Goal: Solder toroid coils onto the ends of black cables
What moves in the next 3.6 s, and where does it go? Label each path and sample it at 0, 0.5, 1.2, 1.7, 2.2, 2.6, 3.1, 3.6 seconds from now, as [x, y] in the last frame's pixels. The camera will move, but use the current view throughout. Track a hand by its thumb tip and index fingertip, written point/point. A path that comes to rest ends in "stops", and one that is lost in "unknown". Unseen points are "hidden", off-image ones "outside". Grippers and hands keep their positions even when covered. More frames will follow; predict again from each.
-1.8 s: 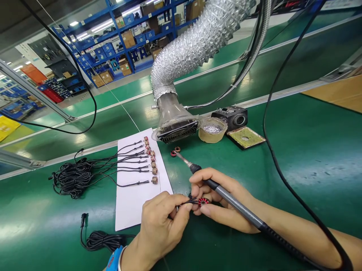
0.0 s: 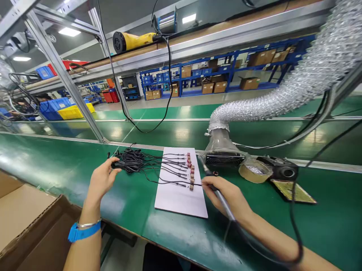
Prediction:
grey soldering iron: [219, 196] [193, 184] [264, 198] [296, 206] [328, 214] [345, 197] [309, 190] [309, 190]
single black cable with toroid coil: [118, 164] [131, 157] [137, 151] hidden hidden hidden hidden hidden
left hand: [118, 168]/[117, 161] [133, 158]/[133, 155] [132, 145]/[137, 146] [281, 204]/[284, 183] [210, 175]/[212, 174] [172, 164]/[172, 164] [175, 175]/[177, 175] [173, 176]/[173, 177]
right hand: [206, 186]/[201, 184] [190, 181]/[183, 178] [245, 190]/[241, 187] unknown

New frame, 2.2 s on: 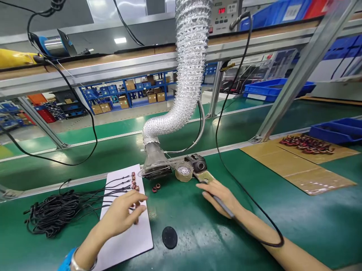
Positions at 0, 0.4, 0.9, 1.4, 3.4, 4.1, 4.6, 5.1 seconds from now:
grey soldering iron: [221, 203] [227, 181] [212, 183] stops
yellow heat gun: [14, 59] [14, 59] hidden hidden [101, 30] hidden hidden [127, 176]
left hand: [144, 206]/[148, 201] [109, 204]/[113, 202] [119, 212]/[122, 211] [119, 214]/[119, 214] [94, 209]/[97, 209] [51, 198]/[57, 199] [108, 219]/[109, 219] [114, 231]/[120, 227]
right hand: [206, 191]/[200, 186] [212, 174]/[211, 168] [198, 196]/[204, 194] [132, 211]/[134, 215] [59, 69]/[93, 61] unknown

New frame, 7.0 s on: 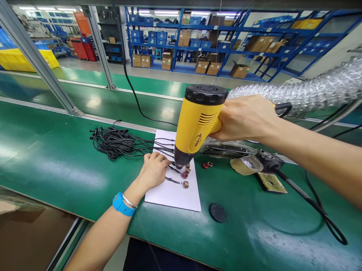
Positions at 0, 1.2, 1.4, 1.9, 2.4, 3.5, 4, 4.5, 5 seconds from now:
yellow heat gun: [197, 124] [191, 123] [190, 123] [194, 120] [190, 118] [185, 116] [184, 113] [184, 112] [184, 107]
left hand: [164, 167]/[171, 165] [163, 165]/[170, 163] [163, 166]/[169, 164] [163, 166]/[169, 166] [162, 166]/[170, 164] [160, 163]/[167, 162] [158, 162]/[165, 160] stops
right hand: [207, 129]/[215, 117] [205, 126]/[213, 116] [204, 126]/[210, 115] [208, 124]/[216, 112] [202, 123]/[209, 111] [199, 119]/[203, 107] [199, 115]/[205, 105] [199, 116]/[204, 105] [199, 112]/[205, 100]

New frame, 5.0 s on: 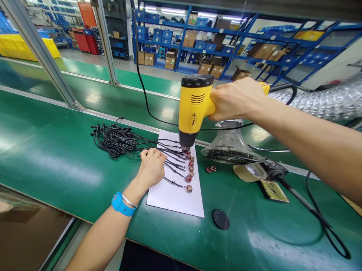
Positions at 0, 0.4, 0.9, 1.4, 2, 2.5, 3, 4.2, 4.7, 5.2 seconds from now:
yellow heat gun: [193, 108] [191, 109] [190, 107] [188, 105] [189, 103] [189, 104] [190, 100] [192, 101] [237, 19] hidden
left hand: [160, 162]/[168, 162] [159, 160]/[167, 160] [158, 160]/[166, 159] [158, 159]/[166, 158] [158, 158]/[164, 158] [157, 157]/[164, 157] [157, 157]/[163, 156] [156, 156]/[163, 155] [135, 141]/[138, 132] [134, 145]/[137, 137]
right hand: [209, 114]/[216, 102] [206, 115]/[212, 104] [206, 113]/[212, 103] [204, 111]/[210, 101] [206, 108]/[210, 98] [204, 109]/[209, 98] [204, 107]/[210, 96] [206, 108]/[212, 97] unknown

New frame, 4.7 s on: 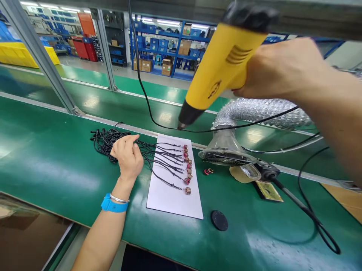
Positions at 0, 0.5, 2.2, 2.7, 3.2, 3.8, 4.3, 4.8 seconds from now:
bunch of black cables with toroid coils: [110, 142] [110, 142] [112, 141] [128, 118] [139, 101] [133, 114] [119, 113] [119, 113]
yellow heat gun: [224, 38] hidden outside outside outside outside outside hidden
left hand: [135, 145]/[138, 136] [134, 149]/[137, 141] [100, 140]/[101, 141] [153, 159]/[151, 153] [156, 160]/[154, 153] [157, 161]/[153, 152] [154, 162]/[152, 153] unknown

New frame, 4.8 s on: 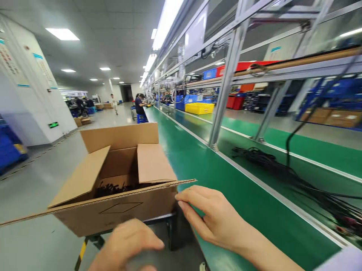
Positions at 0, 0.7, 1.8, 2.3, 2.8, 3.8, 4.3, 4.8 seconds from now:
large cardboard box: [119, 184] [122, 198] [140, 184] [140, 185] [140, 186] [97, 214] stops
black cable bundle with yellow band: hidden hidden [159, 183] [151, 151] [156, 159] [214, 260] [288, 253] outside
right hand: [185, 202]/[177, 203] [129, 232]/[132, 186] [150, 202]/[165, 194] unknown

